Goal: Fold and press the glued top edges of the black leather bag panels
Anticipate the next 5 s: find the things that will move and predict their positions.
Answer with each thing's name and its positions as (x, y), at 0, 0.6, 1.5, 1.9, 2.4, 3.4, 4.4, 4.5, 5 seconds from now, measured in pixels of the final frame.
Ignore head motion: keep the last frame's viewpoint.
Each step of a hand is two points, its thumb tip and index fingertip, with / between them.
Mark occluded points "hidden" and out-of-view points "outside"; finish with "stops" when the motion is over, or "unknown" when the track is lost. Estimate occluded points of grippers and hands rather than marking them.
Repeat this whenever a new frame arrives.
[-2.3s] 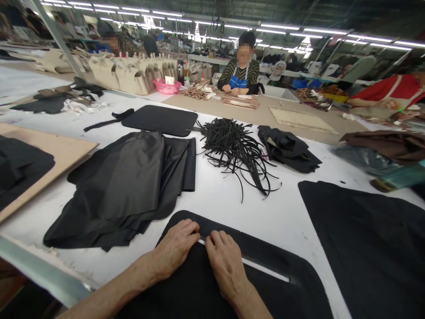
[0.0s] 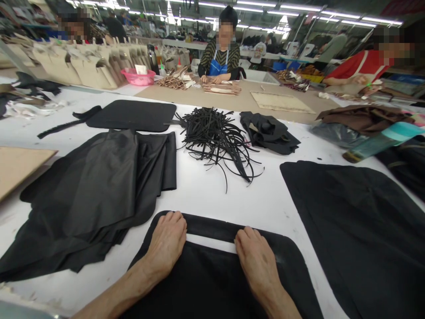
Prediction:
black leather panel with slot: (209, 282) (217, 286) (214, 288) (212, 288) (215, 288) (218, 287) (222, 293) (222, 292) (221, 289)
left hand: (183, 226)/(185, 234) (188, 248)/(200, 238) (171, 247)/(186, 233) (168, 245)/(184, 229) (189, 250)/(203, 236) (208, 252)/(222, 236) (223, 254)/(234, 240) (228, 254)/(240, 240) (230, 252)/(249, 240)
right hand: (242, 240)/(238, 248) (241, 238)/(239, 245) (242, 237)/(239, 243) (239, 234)/(235, 240) (238, 235)/(235, 240) (238, 234)/(236, 238) (258, 240)/(255, 243) (258, 239)/(255, 241) (270, 246)/(268, 246)

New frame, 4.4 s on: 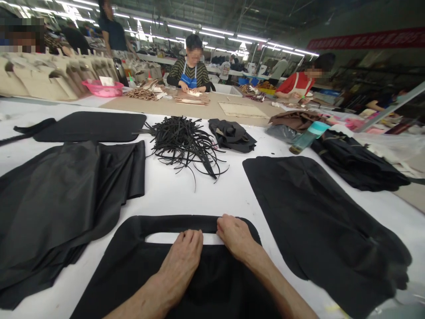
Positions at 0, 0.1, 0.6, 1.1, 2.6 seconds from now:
left hand: (191, 247)/(202, 232) (195, 246)/(207, 231) (198, 245)/(215, 230) (199, 243)/(219, 231) (196, 291)/(198, 238)
right hand: (222, 227)/(220, 231) (222, 226)/(220, 229) (232, 230)/(230, 230) (236, 224)/(238, 227) (195, 260)/(193, 236)

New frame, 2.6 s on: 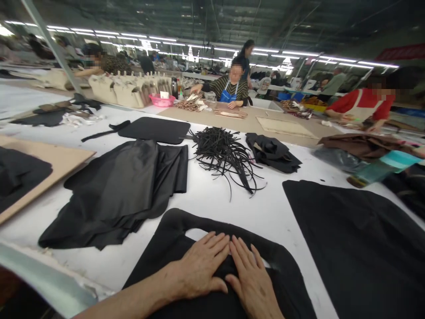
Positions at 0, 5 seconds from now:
black leather panel with glue strip: (123, 184) (122, 203)
left hand: (232, 298)/(234, 247) (119, 165)/(127, 163)

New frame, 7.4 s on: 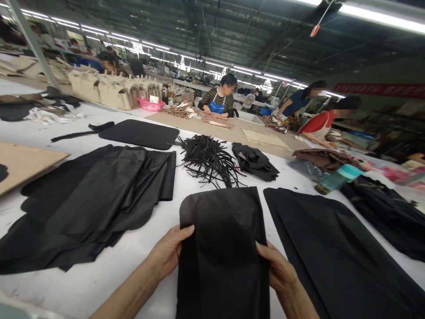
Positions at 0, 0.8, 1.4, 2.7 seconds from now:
black leather panel with glue strip: (222, 261) (228, 282) (206, 271) (222, 277)
left hand: (197, 227)/(203, 226) (211, 245)/(215, 255) (189, 232)/(189, 235) (206, 236)/(207, 237)
right hand: (254, 242)/(244, 238) (218, 255)/(217, 239) (233, 249)/(228, 246) (248, 247)/(250, 268)

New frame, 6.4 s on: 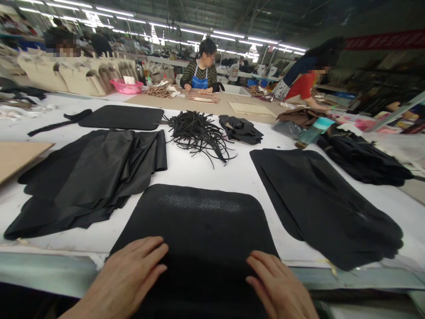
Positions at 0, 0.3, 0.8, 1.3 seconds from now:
black leather panel with glue strip: (199, 253) (198, 248) (199, 240) (199, 224)
left hand: (169, 269)/(179, 250) (185, 297)/(203, 245) (157, 259)/(189, 252) (165, 226)/(177, 217)
right hand: (244, 274)/(236, 258) (215, 274)/(217, 251) (229, 267)/(219, 258) unknown

